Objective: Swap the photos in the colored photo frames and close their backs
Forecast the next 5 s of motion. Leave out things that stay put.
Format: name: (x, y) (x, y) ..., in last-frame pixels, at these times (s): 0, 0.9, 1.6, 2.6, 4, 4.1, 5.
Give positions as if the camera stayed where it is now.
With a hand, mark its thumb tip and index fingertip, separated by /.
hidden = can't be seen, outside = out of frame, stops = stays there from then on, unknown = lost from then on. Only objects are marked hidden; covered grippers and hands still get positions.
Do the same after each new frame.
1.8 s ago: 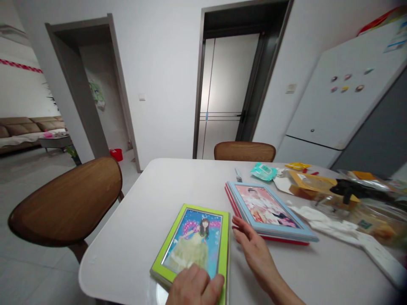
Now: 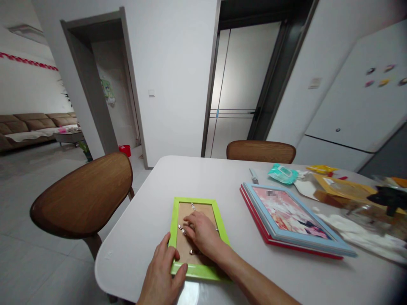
green photo frame: (197, 237) (201, 240) (207, 241) (212, 240) (224, 247) stops
brown backing board with stand: (196, 235) (200, 237) (205, 237) (152, 236) (153, 241) stops
photo of girl in dress with cream paper back: hidden hidden hidden (210, 235) (190, 239) (191, 240) (197, 214)
left hand: (180, 265)/(180, 261) (181, 268)/(181, 268) (190, 270)/(188, 256) (142, 243)/(144, 236) (168, 247)/(167, 225) (168, 248)/(169, 226) (192, 242)/(197, 221)
right hand: (190, 226)/(187, 223) (195, 209)/(193, 207) (210, 246)/(205, 231) (230, 232)/(230, 215) (243, 232)/(240, 222) (243, 232)/(241, 221) (207, 217)/(200, 210)

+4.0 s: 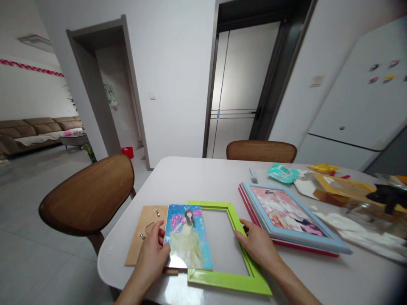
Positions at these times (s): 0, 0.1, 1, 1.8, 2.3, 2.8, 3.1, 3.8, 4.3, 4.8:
green photo frame: (221, 244) (222, 245) (219, 243) (219, 243) (219, 242) (219, 242) (219, 242) (214, 238) stops
brown backing board with stand: (146, 235) (146, 235) (146, 235) (146, 235) (146, 235) (151, 234) (161, 222) (214, 233) (213, 231) (211, 231)
photo of girl in dress with cream paper back: (188, 236) (189, 237) (192, 210) (218, 236) (218, 238) (217, 236) (217, 236) hidden hidden hidden
left hand: (165, 243)/(166, 222) (166, 243)/(167, 223) (187, 237)/(192, 217) (205, 270)/(207, 245) (200, 267)/(205, 251) (143, 264)/(143, 242) (159, 254)/(153, 227) (214, 274)/(215, 258) (208, 284)/(209, 271) (205, 283)/(204, 272)
right hand: (239, 229)/(237, 220) (239, 229)/(237, 219) (201, 213)/(196, 208) (230, 222)/(221, 216) (227, 225)/(229, 219) (157, 263)/(159, 242) (181, 247)/(174, 230) (233, 260)/(224, 246) (226, 272)/(214, 266) (223, 267)/(210, 268)

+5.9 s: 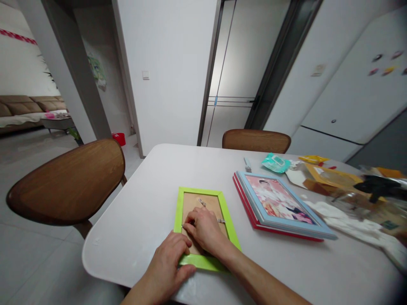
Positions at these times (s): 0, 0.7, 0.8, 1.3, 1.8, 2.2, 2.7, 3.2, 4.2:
green photo frame: (205, 226) (207, 229) (207, 229) (205, 228) (206, 228) (207, 228) (208, 228) (262, 206) (261, 190)
brown backing board with stand: (205, 222) (205, 225) (205, 225) (203, 226) (204, 226) (205, 226) (208, 226) (249, 197) hidden
left hand: (192, 267)/(191, 259) (191, 270)/(192, 262) (191, 270)/(192, 261) (192, 271)/(191, 260) (190, 268)/(192, 261) (191, 268)/(193, 260) (205, 279)/(205, 260) unknown
right hand: (187, 222)/(187, 226) (206, 202)/(202, 204) (200, 201)/(197, 203) (197, 192)/(199, 193) (222, 221)/(221, 222) (218, 216)/(215, 217) (238, 218)/(234, 212) (269, 216)/(253, 202) (288, 202)/(276, 193)

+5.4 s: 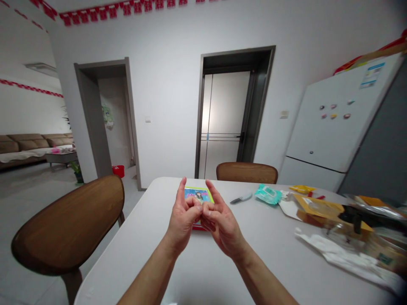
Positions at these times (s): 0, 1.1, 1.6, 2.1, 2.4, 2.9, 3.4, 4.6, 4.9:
green photo frame: (198, 197) (200, 206) (217, 251) (209, 297) (208, 296) (205, 294) (203, 289) (205, 293) (203, 294)
brown backing board with stand: hidden hidden (230, 249) (208, 293) (207, 292) (205, 291) (203, 281) (201, 285) (201, 286)
left hand: (204, 202)/(189, 180) (190, 215)/(188, 210) (214, 233)/(207, 215) (186, 281)/(181, 251) (178, 279)/(172, 248) (177, 293)/(174, 259) (175, 298)/(173, 260) stops
right hand: (205, 206)/(206, 183) (218, 212)/(219, 212) (231, 288)/(225, 255) outside outside (226, 275)/(218, 270) (190, 286)/(186, 285) outside outside

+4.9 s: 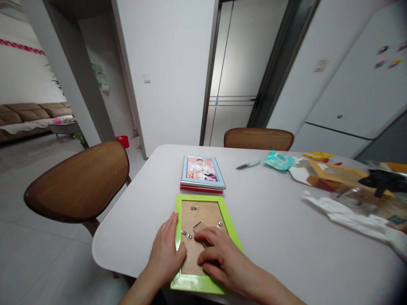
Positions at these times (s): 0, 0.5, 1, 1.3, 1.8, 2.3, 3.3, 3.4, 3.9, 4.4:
green photo frame: (203, 240) (206, 241) (208, 240) (208, 240) (218, 239) (217, 247) (228, 238) (228, 236) (220, 238) (220, 242)
brown backing board with stand: (202, 235) (204, 236) (207, 238) (208, 236) (216, 237) (219, 219) (145, 230) stops
photo of girl in dress with cream paper back: hidden hidden hidden hidden hidden (211, 270) (225, 236) (225, 236) (195, 227) (186, 241)
left hand: (178, 243)/(177, 215) (179, 243)/(178, 216) (189, 240)/(185, 220) (190, 238)/(186, 221) (193, 244)/(197, 232) (194, 235)/(192, 216) (187, 227)/(181, 205) (229, 243)/(213, 206) (192, 222)/(185, 190) (166, 237)/(163, 214)
right hand: (208, 266)/(200, 269) (209, 255)/(202, 239) (220, 250)/(208, 239) (218, 246)/(206, 239) (228, 245)/(218, 241) (226, 231)/(218, 227) (251, 222)/(241, 206) (251, 218)/(244, 201) (243, 222)/(239, 207) (246, 227)/(245, 216)

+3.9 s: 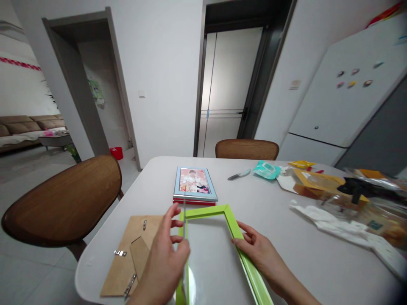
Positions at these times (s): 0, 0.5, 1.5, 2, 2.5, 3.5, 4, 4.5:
brown backing board with stand: (135, 252) (135, 252) (135, 252) (135, 252) (135, 252) (137, 253) (195, 257) (207, 250)
photo of girl in dress with cream paper back: (186, 246) (179, 261) (183, 243) (222, 254) (215, 255) (214, 259) (214, 259) hidden
left hand: (183, 240)/(176, 207) (158, 259)/(155, 232) (177, 261)/(178, 246) (201, 290)/(195, 256) outside/(211, 282) outside/(127, 273) outside/(195, 279) (208, 302)/(206, 282)
right hand: (234, 237)/(232, 221) (239, 242)/(239, 230) (201, 238)/(196, 229) (233, 241)/(222, 222) (231, 240)/(224, 233) (141, 303)/(143, 265) (234, 303)/(214, 276) (237, 290)/(221, 270)

